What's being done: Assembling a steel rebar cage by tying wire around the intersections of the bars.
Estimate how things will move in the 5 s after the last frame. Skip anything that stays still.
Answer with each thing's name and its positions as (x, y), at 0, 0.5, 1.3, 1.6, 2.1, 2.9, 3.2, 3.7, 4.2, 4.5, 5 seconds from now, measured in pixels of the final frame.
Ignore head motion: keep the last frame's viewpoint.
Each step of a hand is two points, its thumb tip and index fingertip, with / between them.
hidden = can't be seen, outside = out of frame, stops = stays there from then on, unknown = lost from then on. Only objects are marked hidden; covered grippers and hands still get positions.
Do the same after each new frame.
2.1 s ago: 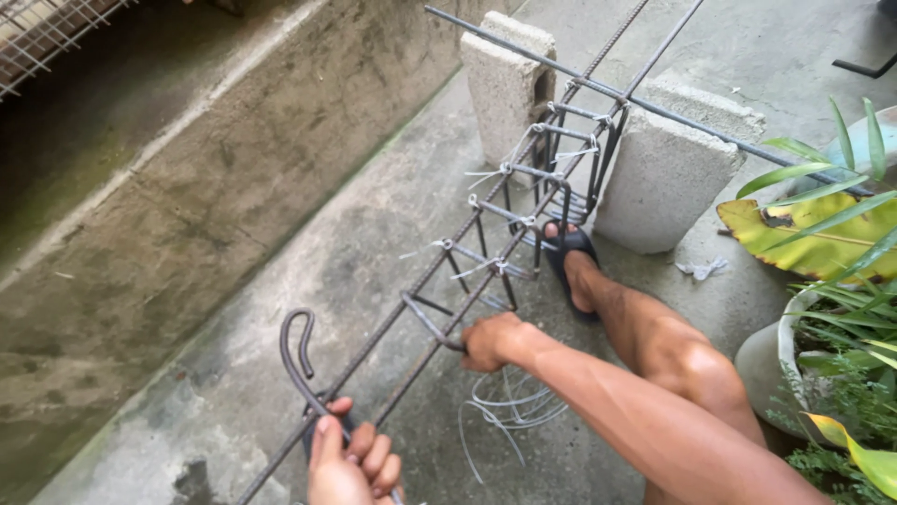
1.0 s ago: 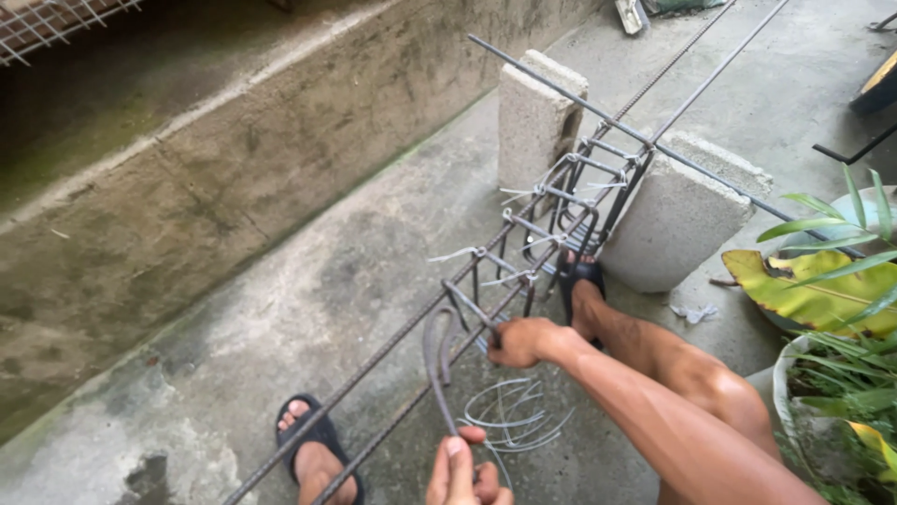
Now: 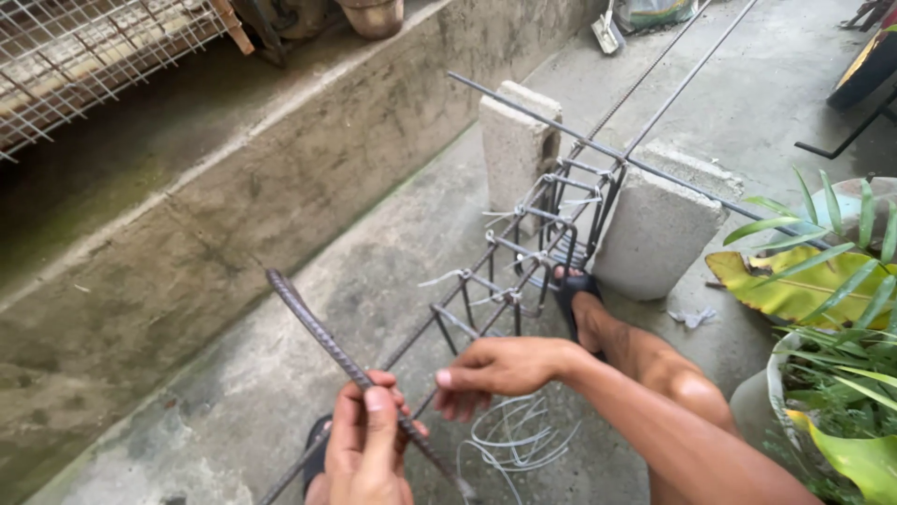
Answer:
hooked rebar tying tool: (363, 380) (384, 333) (414, 469) (349, 443) (345, 412) (323, 425) (304, 409) (334, 400) (366, 376) (372, 373) (299, 426)
piece of tie wire: hidden hidden hidden hidden hidden (475, 449) (442, 439) (435, 247) (464, 244) (439, 264) (404, 399)
left hand: (382, 403)/(390, 386) (494, 392)/(486, 393) (421, 497)/outside (353, 457)/(331, 501) (346, 437)/(336, 458) (337, 453)/(336, 433) (337, 446)/(336, 449) (372, 420)/(384, 400) (416, 395)/(415, 390) (409, 400)/(416, 396) (340, 458)/(341, 455)
right hand: (448, 375)/(447, 408) (404, 343)/(415, 370) (474, 376)/(477, 440) (453, 465)/(480, 489) outside (496, 477)/(500, 476) (444, 415)/(483, 455) (446, 223)/(455, 270) (465, 234)/(483, 275) (458, 249)/(455, 283) (464, 377)/(467, 392)

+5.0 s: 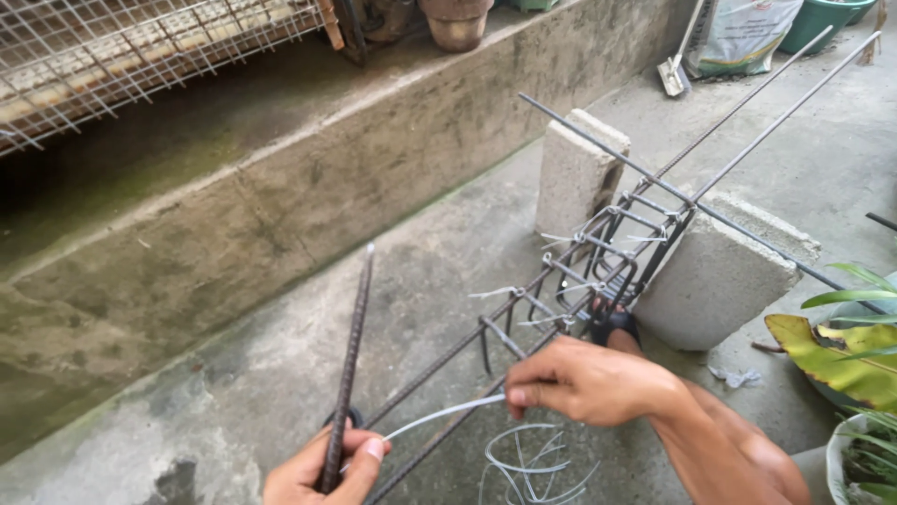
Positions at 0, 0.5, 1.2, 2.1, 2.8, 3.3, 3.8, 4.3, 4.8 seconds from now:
hooked rebar tying tool: (341, 417) (328, 414) (253, 417) (354, 400) (401, 382) (409, 382) (454, 394) (471, 388) (473, 398)
piece of tie wire: (448, 411) (432, 382) (422, 365) (418, 257) (431, 253) (428, 284) (504, 285) (539, 283) (515, 283)
left hand: (373, 456)/(375, 453) (352, 447)/(362, 439) (301, 434)/(301, 434) (388, 425)/(397, 413) (431, 408)/(443, 403) (436, 406)/(442, 395) (478, 430)/(489, 437) (499, 422)/(506, 429) (502, 433)/(511, 436)
right hand: (518, 403)/(517, 417) (496, 360)/(494, 383) (552, 399)/(538, 405) (497, 356)/(482, 348) (462, 365)/(450, 356) (447, 384)/(437, 374) (492, 346)/(463, 330) (514, 309)/(496, 331) (493, 314)/(481, 337)

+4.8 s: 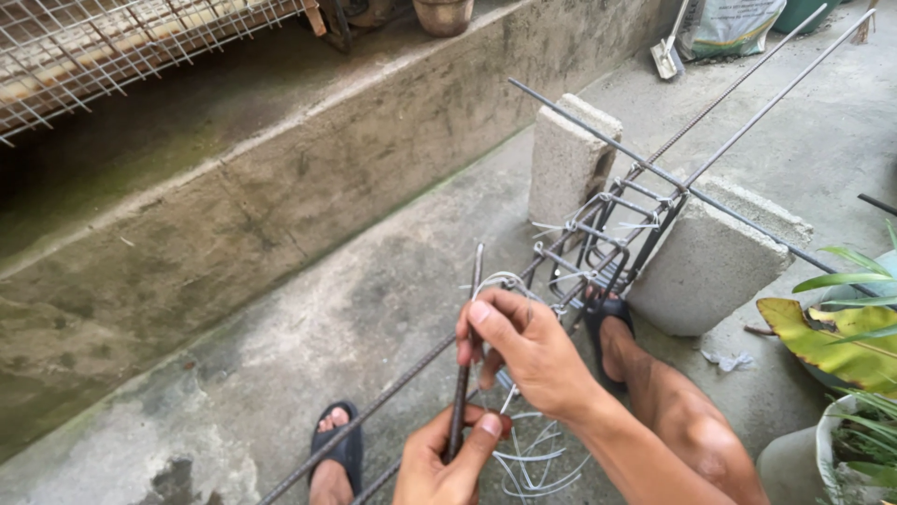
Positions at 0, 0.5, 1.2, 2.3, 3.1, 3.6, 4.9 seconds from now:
hooked rebar tying tool: (461, 393) (466, 392) (466, 396) (497, 399) (488, 396) (511, 399) (516, 399)
piece of tie wire: (500, 276) (504, 271) (505, 279) (526, 361) (518, 386) (549, 389) (566, 376)
left hand: (491, 428)/(501, 430) (489, 425)/(504, 422) (499, 433)/(507, 432) (526, 439)/(529, 451) (518, 426)/(524, 444) (539, 437)/(542, 455) (538, 452)/(540, 475)
right hand: (476, 309)/(465, 333) (476, 310)/(464, 323) (480, 316)/(466, 323) (565, 263)/(548, 314) (562, 267)/(536, 337) (581, 265)/(564, 321) (608, 249)/(595, 317)

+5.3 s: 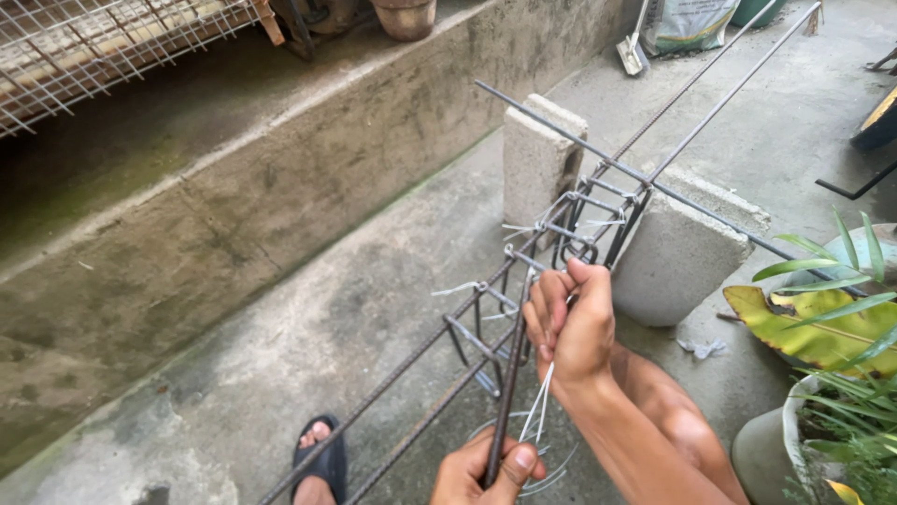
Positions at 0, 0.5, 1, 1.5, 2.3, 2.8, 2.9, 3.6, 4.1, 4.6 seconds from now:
hooked rebar tying tool: (505, 407) (422, 403) (417, 403) (414, 407) (341, 418) (343, 414) (356, 423) (437, 410) (378, 388) (391, 390)
piece of tie wire: (545, 384) (464, 346) (461, 348) (456, 356) (397, 417) (398, 414) (415, 395) (541, 262) (513, 315) (498, 348)
left hand: (529, 455)/(532, 476) (451, 432)/(457, 417) (447, 432)/(455, 427) (439, 442)/(452, 440) (383, 449)/(383, 464) (381, 430)/(382, 446) (380, 434)/(377, 432) (436, 427)/(431, 431) (388, 422)/(379, 391) (393, 419)/(387, 389)
right hand: (578, 259)/(567, 320) (463, 320)/(452, 293) (459, 322)/(453, 279) (455, 317)/(446, 297) (412, 362)/(405, 354) (419, 405)/(390, 389) (466, 326)/(441, 308) (557, 244)/(547, 229) (517, 302)/(496, 301) (498, 359)/(503, 351)

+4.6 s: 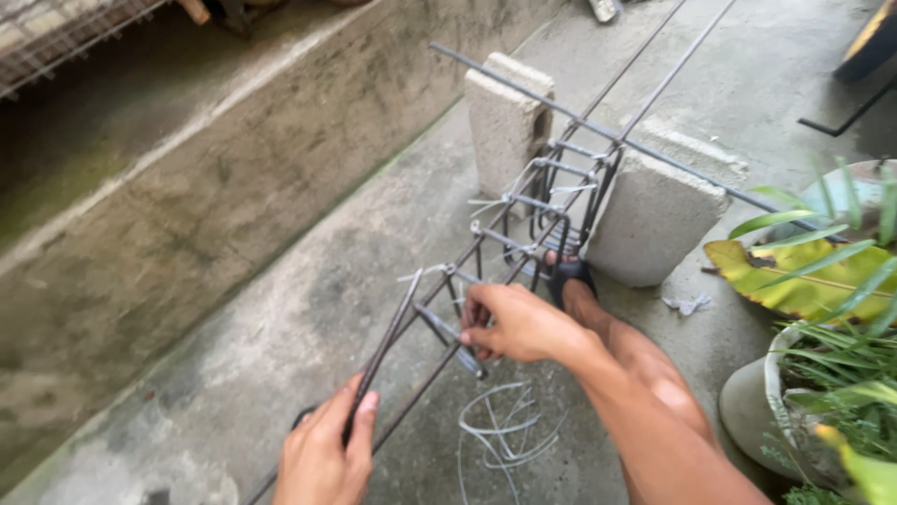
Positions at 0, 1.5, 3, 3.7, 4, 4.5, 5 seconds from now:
hooked rebar tying tool: (364, 382) (353, 387) (378, 387) (382, 391) (382, 394) (378, 368) (400, 339)
piece of tie wire: (469, 330) (489, 295) (476, 301) (448, 342) (457, 343) (467, 344) (464, 344)
left hand: (368, 411)/(361, 381) (341, 409)/(343, 364) (378, 418)/(367, 396) (383, 417)/(376, 390) (375, 417)/(375, 390) (365, 388)/(372, 380) (386, 353)/(383, 386)
right hand: (470, 341)/(475, 333) (493, 301)/(501, 294) (484, 341)/(489, 330) (459, 366)/(464, 359) (461, 377)/(463, 373) (460, 385)/(461, 379) (459, 386)/(464, 381)

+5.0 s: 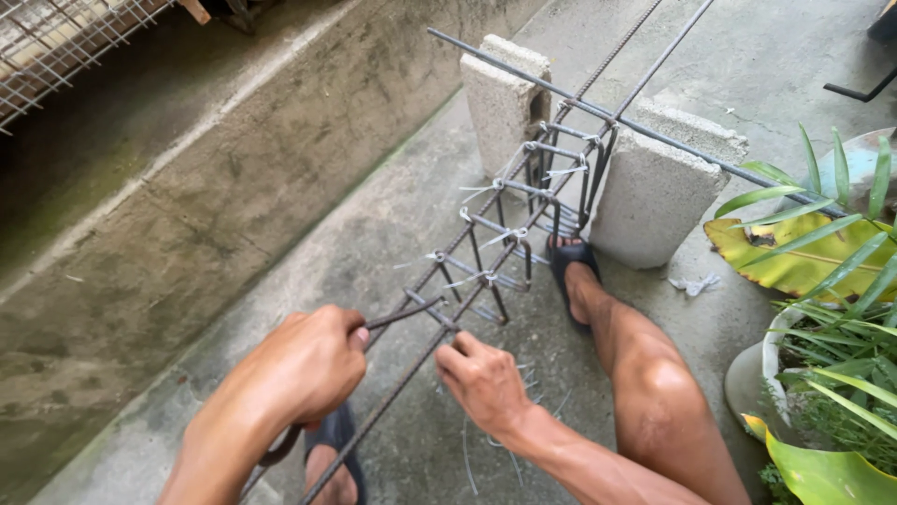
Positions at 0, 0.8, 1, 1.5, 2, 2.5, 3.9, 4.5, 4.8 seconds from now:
hooked rebar tying tool: (367, 325) (403, 299) (394, 325) (386, 378) (391, 402) (405, 416) (369, 377) (400, 384) (362, 362)
rectangular steel stirrup: (435, 313) (438, 318) (432, 316) (422, 316) (425, 334) (417, 318) (424, 325) stops
left hand: (352, 340)/(352, 371) (360, 322)/(350, 357) (360, 359)/(347, 382) (360, 438)/(359, 394) (382, 438)/(379, 401) (401, 460)/(394, 419) (396, 383)/(397, 363) (400, 384)/(407, 365) (368, 369)/(374, 352)
right hand: (444, 369)/(448, 364) (448, 371)/(451, 366) (444, 368)/(449, 362) (444, 347)/(451, 341) (451, 339)/(446, 310) (451, 325)/(445, 310) stops

